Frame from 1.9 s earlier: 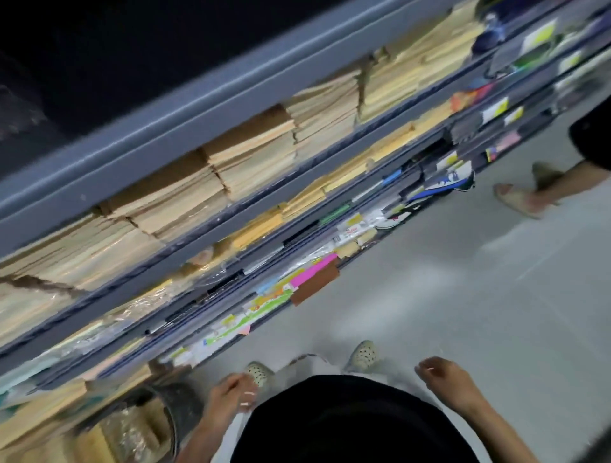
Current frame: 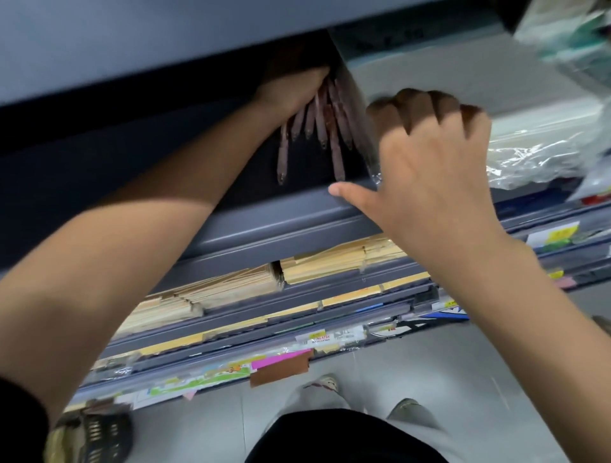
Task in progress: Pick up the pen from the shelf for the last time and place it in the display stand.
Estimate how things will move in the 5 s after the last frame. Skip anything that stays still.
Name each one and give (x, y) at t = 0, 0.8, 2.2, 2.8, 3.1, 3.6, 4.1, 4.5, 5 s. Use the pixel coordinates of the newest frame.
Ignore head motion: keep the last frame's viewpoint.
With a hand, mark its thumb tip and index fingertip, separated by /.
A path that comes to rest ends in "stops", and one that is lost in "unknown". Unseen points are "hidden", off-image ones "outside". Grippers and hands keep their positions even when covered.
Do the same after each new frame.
bunch of pink pens: (315, 119) (321, 122) (320, 135) (325, 141) (285, 134) (242, 142) (223, 152) (238, 133) (154, 232)
pink click pen: hidden hidden hidden hidden (332, 124) (329, 105) (300, 116) (316, 114) (265, 175)
left hand: (325, 62)/(317, 56) (332, 65)/(328, 62) (339, 97)/(321, 96) (361, 122)/(322, 88) (319, 121)/(292, 82) (265, 150)/(246, 82) (251, 158)/(218, 176) (243, 152)/(224, 138) (185, 249)/(186, 256)
right hand: (337, 176)/(396, 143) (345, 166)/(388, 110) (386, 160)/(429, 152) (394, 156)/(423, 154) (353, 136)/(391, 122) (336, 124)/(335, 112) (312, 116)/(323, 98) (323, 124)/(351, 102) (272, 191)/(268, 188)

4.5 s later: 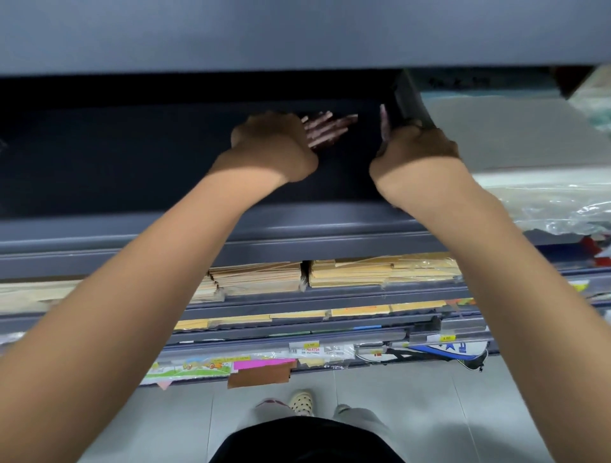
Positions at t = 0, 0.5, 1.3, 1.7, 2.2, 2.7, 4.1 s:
bunch of pink pens: (304, 136) (234, 209) outside outside outside outside outside
pink click pen: (385, 134) (356, 178) outside outside outside outside outside
left hand: (305, 154)/(288, 137) (258, 231)/(255, 237) outside outside outside outside outside
right hand: (390, 144)/(416, 130) (356, 193)/(349, 190) outside outside outside outside outside

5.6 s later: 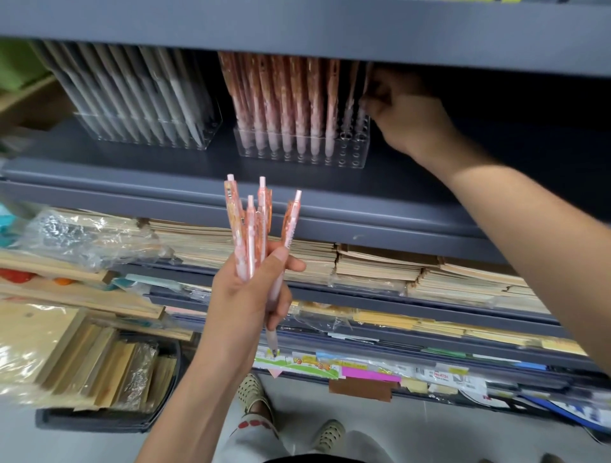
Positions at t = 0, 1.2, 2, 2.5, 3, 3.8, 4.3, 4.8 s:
bunch of pink pens: (259, 243) (276, 220) (265, 224) (255, 228) (258, 227) (262, 225) (260, 233) (266, 238)
pink click pen: (287, 234) (343, 197) (370, 95) (348, 104) stops
pink click pen: hidden hidden (290, 213) (289, 212) (292, 212) (413, 92) (385, 95) (367, 102)
left hand: (279, 250)/(289, 260) (307, 226)/(313, 238) (278, 223)/(288, 253) (276, 227)/(289, 247) (280, 225)/(287, 238) (284, 234)/(289, 235) (285, 227)/(295, 243) (290, 239)/(303, 249)
right hand: (363, 96)/(364, 80) (356, 166)/(360, 176) (383, 89)/(376, 92) (352, 80)/(358, 89) (362, 92)/(361, 105) (457, 79)/(457, 77) (418, 85)/(412, 70) (376, 61)/(383, 53)

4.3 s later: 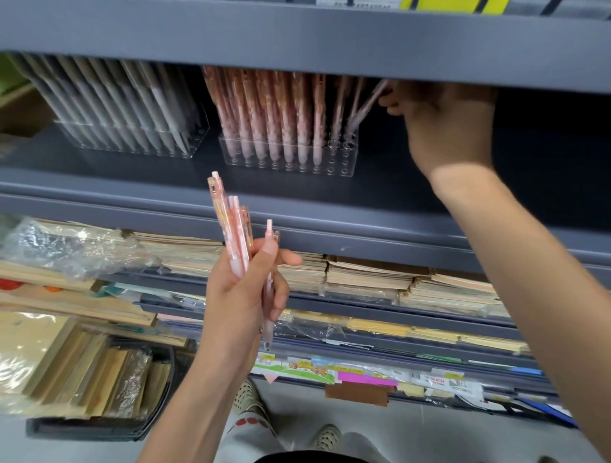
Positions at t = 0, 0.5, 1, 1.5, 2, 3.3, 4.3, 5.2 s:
bunch of pink pens: (244, 246) (249, 251) (246, 246) (254, 216) (264, 208) (256, 232) (283, 244) (296, 235)
pink click pen: (368, 107) (351, 113) (357, 107) (357, 107) hidden hidden hidden hidden
pink click pen: hidden hidden (278, 268) (287, 233) (330, 173) (355, 110) (337, 112) (338, 118)
pink click pen: hidden hidden hidden hidden hidden hidden (300, 247) (324, 245)
left hand: (270, 240)/(281, 255) (274, 252)/(288, 262) (276, 254)/(287, 242) (287, 214)/(299, 228) (302, 214)/(313, 221) (259, 233)/(273, 248) (289, 249)/(301, 262) (307, 243)/(324, 247)
right hand: (405, 93)/(398, 78) (362, 69)/(371, 60) (370, 79)/(365, 89) (337, 126)/(329, 142) (353, 119)/(344, 124) (381, 82)/(375, 85) (345, 87)/(342, 84) (332, 225)/(334, 234)

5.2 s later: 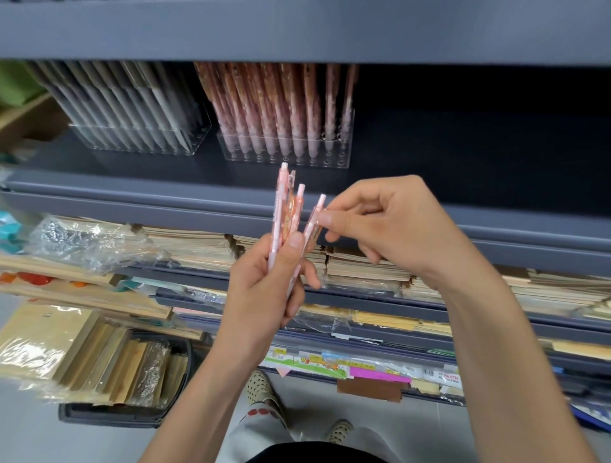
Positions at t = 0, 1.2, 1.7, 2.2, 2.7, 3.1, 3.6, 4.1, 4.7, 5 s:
bunch of pink pens: (285, 224) (259, 214) (266, 213) (266, 210) (269, 209) (270, 205) (255, 198) (271, 203) (269, 209) (266, 203)
pink click pen: (309, 232) (355, 104) (345, 113) (343, 114) (339, 110) (339, 110) (339, 110) hidden hidden hidden
pink click pen: hidden hidden (280, 217) (284, 216) (291, 228) (325, 172) (381, 105) (331, 119) stops
left hand: (294, 231)/(315, 236) (260, 227)/(292, 227) (262, 220)/(287, 231) (262, 215)/(281, 233) (272, 232)/(288, 248) (277, 225)/(297, 230) (248, 210)/(279, 233) (260, 221)/(295, 226) (260, 250)/(290, 228) (263, 237)/(276, 206)
right hand: (320, 214)/(324, 222) (356, 96)/(362, 104) (351, 87)/(360, 93) (340, 100)/(355, 110) (303, 200)/(302, 201) (356, 145)/(353, 143) (442, 73)/(440, 69) (342, 73)/(351, 95) (330, 65)/(350, 59) (324, 81)/(337, 82)

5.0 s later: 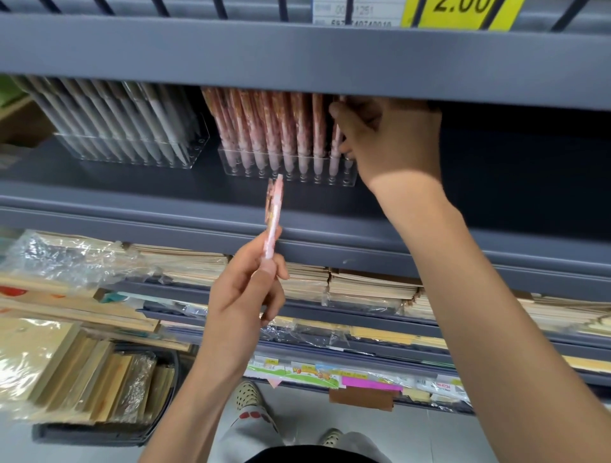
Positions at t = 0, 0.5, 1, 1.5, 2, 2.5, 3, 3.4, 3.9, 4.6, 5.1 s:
pink click pen: hidden (305, 236) (400, 127) (353, 138) (353, 140) (353, 132) hidden hidden hidden hidden hidden
left hand: (268, 261)/(283, 228) (298, 270)/(291, 253) (242, 235)/(233, 204) (242, 234)/(234, 203) (243, 234)/(235, 204) (241, 230)/(237, 206) (214, 144)/(214, 132) (229, 133)/(227, 139) (232, 134)/(219, 145) (243, 128)/(234, 132) (234, 129)/(236, 130)
right hand: (335, 100)/(345, 100) (313, 224)/(313, 221) (426, 120)/(423, 113) (360, 100)/(367, 94) (360, 97)/(363, 91) (346, 142)/(354, 130) (347, 145)/(358, 147) (353, 147)/(348, 150) (356, 148)/(350, 153) stops

